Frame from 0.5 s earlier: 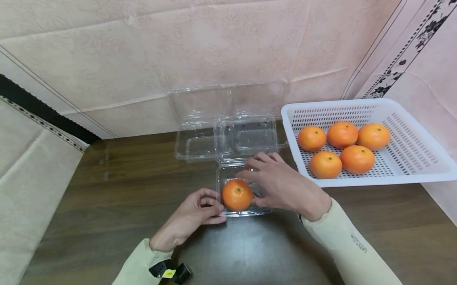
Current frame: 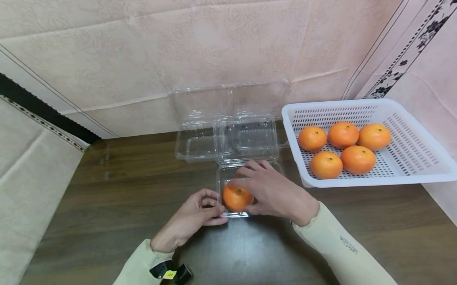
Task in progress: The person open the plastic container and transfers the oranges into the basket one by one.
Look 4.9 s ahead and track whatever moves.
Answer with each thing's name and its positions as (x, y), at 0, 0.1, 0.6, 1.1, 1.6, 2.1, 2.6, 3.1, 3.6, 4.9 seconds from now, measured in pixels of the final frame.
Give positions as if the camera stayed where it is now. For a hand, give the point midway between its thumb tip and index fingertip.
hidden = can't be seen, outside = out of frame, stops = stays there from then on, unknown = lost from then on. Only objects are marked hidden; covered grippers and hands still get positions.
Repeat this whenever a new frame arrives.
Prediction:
orange: (238, 197) (238, 197) (238, 196) (242, 194) (245, 191) (250, 185) (256, 181) (262, 176) (269, 172) (283, 164)
right hand: (235, 198) (234, 199) (234, 199) (238, 198) (242, 193) (248, 189) (253, 184) (258, 180) (265, 176) (280, 166)

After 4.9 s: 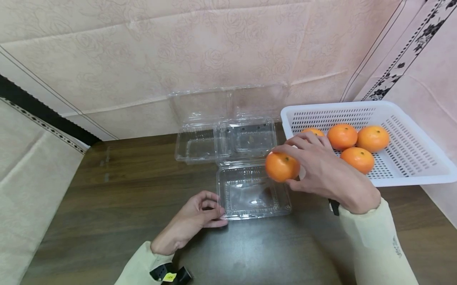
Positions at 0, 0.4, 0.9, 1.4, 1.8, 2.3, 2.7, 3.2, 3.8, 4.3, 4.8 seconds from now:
orange: (282, 165) (286, 163) (292, 159) (303, 156) (307, 154) (311, 152) (315, 152) (318, 151) (327, 150) (331, 150) (336, 149)
right hand: (279, 168) (283, 165) (291, 161) (299, 158) (302, 156) (305, 154) (308, 154) (313, 153) (323, 151) (327, 150) (330, 150)

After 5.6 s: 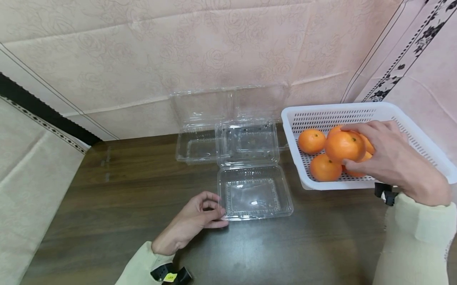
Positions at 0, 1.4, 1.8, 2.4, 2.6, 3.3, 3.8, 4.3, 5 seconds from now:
orange: (345, 147) (363, 146) (368, 146) (374, 146) (377, 147) (383, 148) (387, 150) (390, 151) (393, 153)
right hand: (339, 148) (359, 146) (364, 145) (371, 146) (376, 146) (383, 146) (386, 148) (390, 148) (394, 150)

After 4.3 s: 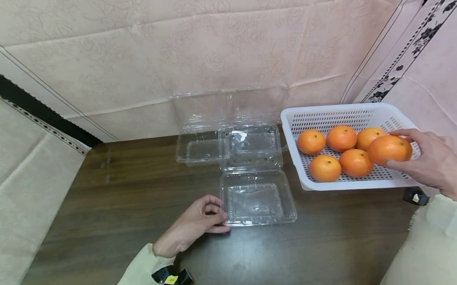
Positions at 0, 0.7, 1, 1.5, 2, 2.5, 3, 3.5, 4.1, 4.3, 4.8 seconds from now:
orange: (389, 151) (392, 153) (392, 154) (393, 154) (392, 156) (391, 158) (390, 159) (387, 162) (387, 163) (387, 163) (385, 159)
clear plastic clamshell container: (255, 174) (256, 175) (258, 175) (260, 176) stops
left hand: (223, 212) (225, 212) (227, 212) (229, 212) (231, 212) (233, 213) stops
right hand: (389, 149) (393, 151) (393, 150) (393, 151) (393, 153) (391, 156) (390, 157) (390, 159) (389, 161) (390, 162) (387, 155)

